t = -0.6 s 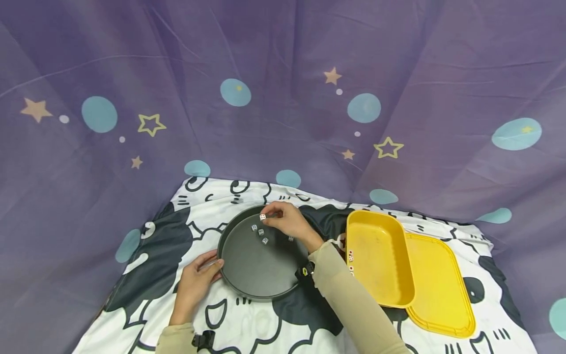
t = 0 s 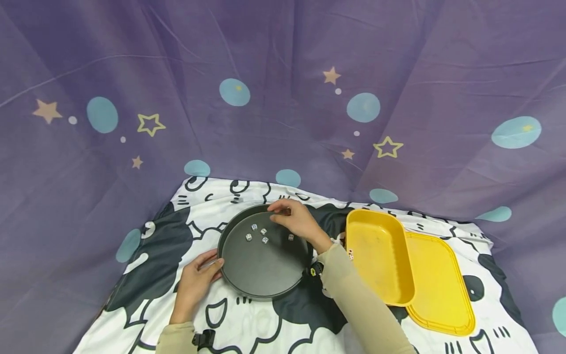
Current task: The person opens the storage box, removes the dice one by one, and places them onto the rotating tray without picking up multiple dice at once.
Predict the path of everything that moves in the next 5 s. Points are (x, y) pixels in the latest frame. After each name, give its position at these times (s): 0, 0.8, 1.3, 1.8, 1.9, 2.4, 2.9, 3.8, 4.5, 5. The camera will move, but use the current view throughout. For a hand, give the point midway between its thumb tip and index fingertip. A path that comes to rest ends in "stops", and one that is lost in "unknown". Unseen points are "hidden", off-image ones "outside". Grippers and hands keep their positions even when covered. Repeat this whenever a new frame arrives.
small white die: (351, 253) (351, 253) (351, 253) (351, 253) (351, 254) (352, 252) (348, 235) (267, 216) (286, 248) (286, 248)
right hand: (263, 214) (348, 223) (347, 246) (345, 254) (345, 255) (346, 253) (341, 237) (261, 219) (260, 215) (323, 220)

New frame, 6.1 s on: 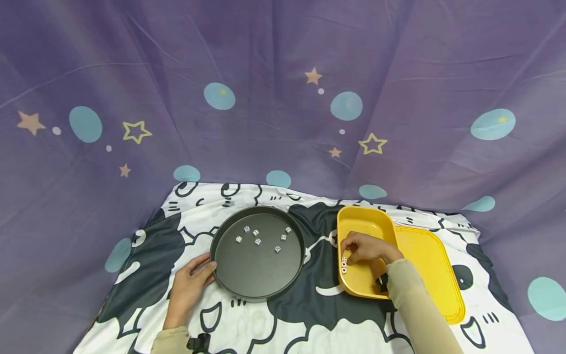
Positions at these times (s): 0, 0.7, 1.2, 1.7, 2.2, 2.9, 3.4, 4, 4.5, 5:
small white die: (344, 260) (345, 253) (342, 228) (311, 213) (267, 211) (257, 221) stops
right hand: (338, 260) (339, 254) (336, 231) (305, 216) (260, 213) (247, 215) (291, 215) (339, 245) (339, 265) (339, 268)

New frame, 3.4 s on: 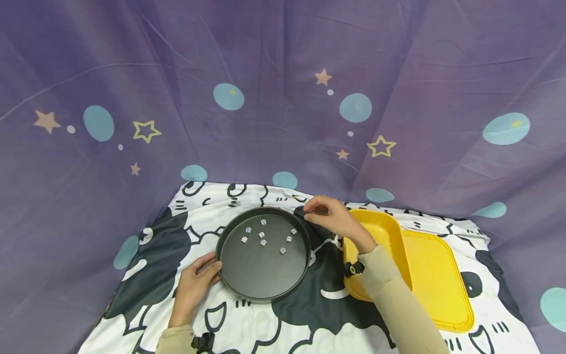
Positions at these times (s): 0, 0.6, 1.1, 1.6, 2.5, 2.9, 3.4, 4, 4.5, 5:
small white die: (350, 268) (350, 268) (350, 268) (351, 270) (346, 239) (320, 221) (275, 216) (255, 219) (251, 235) (251, 235)
right hand: (298, 215) (345, 247) (345, 267) (345, 271) (341, 241) (314, 223) (269, 219) (249, 220) (271, 213) (328, 225)

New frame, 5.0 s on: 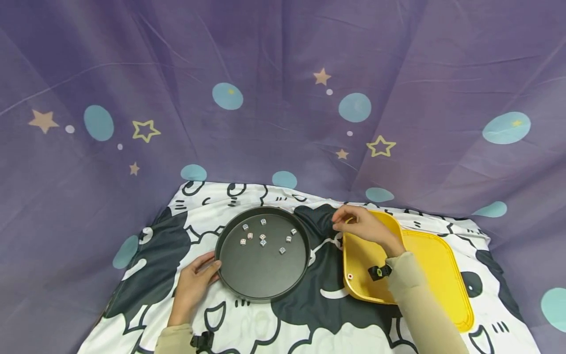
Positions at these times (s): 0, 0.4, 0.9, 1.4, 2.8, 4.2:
small white die: (350, 276) (350, 276) (350, 276) (352, 276) (330, 230) (247, 218)
right hand: (328, 225) (347, 253) (345, 272) (346, 278) (323, 231) (241, 220)

